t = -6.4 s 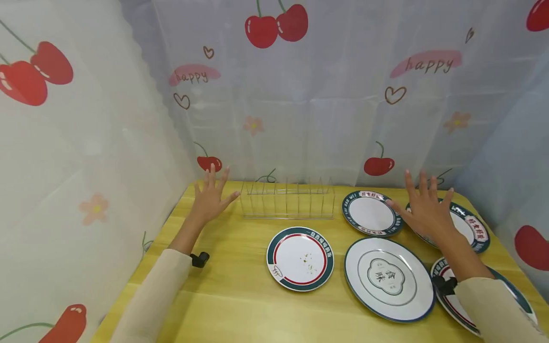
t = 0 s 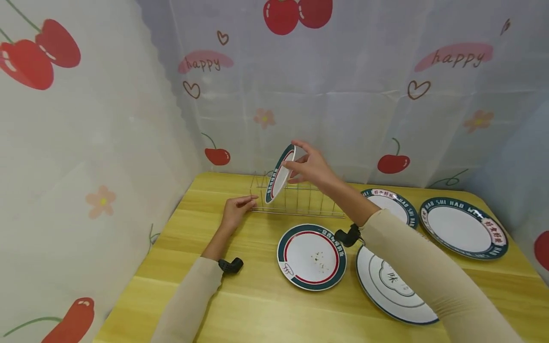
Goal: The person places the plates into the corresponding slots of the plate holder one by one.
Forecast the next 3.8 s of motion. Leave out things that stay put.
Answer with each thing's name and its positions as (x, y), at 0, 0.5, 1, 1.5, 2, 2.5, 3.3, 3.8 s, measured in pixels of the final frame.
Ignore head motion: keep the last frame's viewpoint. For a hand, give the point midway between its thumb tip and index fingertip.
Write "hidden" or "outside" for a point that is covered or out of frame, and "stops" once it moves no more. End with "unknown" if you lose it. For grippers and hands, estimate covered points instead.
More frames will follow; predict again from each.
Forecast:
white plate with green rim and red ring: (280, 173) (272, 177) stops
right hand: (289, 152) (276, 157) (270, 163) (273, 164) (298, 163) (334, 172) (416, 175) (458, 177)

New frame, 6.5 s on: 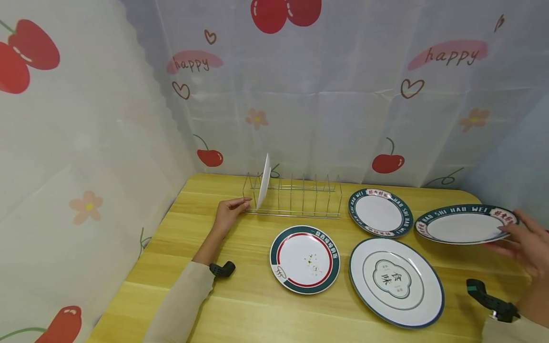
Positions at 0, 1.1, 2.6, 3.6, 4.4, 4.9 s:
large plate with green lettered rim: hidden (446, 197) (334, 185) (280, 177) (275, 177) (274, 179)

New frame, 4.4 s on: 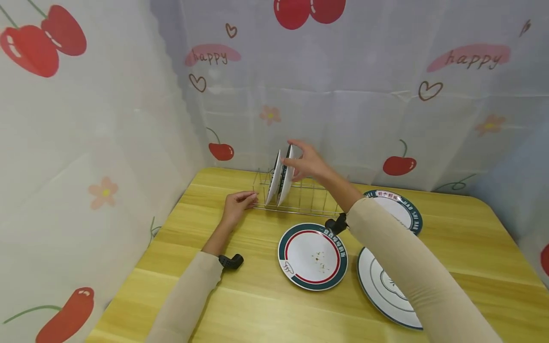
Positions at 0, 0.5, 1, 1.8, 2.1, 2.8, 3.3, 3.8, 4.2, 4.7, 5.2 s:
white plate with central Chinese characters: (395, 285) (395, 285) (395, 285) (395, 285) (395, 285) (404, 282) (407, 284) (402, 301) (395, 306) (384, 279) (355, 216)
right hand: (286, 150) (289, 153) (333, 177) (425, 238) (449, 255) (436, 281) (439, 275) (428, 280) (418, 280) (414, 247) (383, 190)

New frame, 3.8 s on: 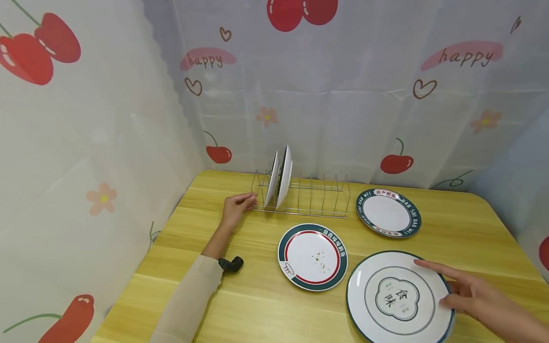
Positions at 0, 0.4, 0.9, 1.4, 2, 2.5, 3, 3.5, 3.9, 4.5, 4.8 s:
white plate with central Chinese characters: (400, 299) (392, 304) (380, 278) (350, 215) (316, 175) (300, 171) (295, 177) stops
right hand: (426, 278) (415, 278) (410, 245) (377, 189) (328, 150) (304, 148) (296, 157) (311, 159) (351, 171) (402, 176) (419, 182)

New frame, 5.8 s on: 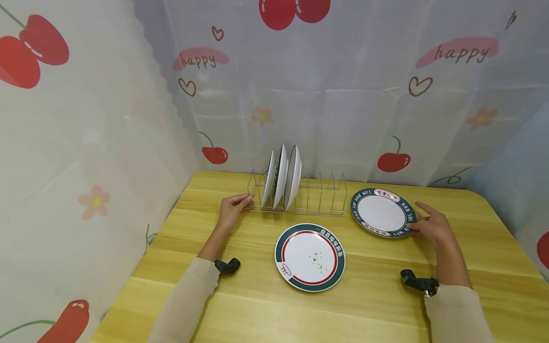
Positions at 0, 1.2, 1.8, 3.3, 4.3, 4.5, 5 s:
small plate with green lettered rim: (383, 212) (396, 193) (360, 178) (304, 179) stops
right hand: (416, 214) (425, 177) (385, 160) (308, 160) (333, 204) (334, 218) (335, 231)

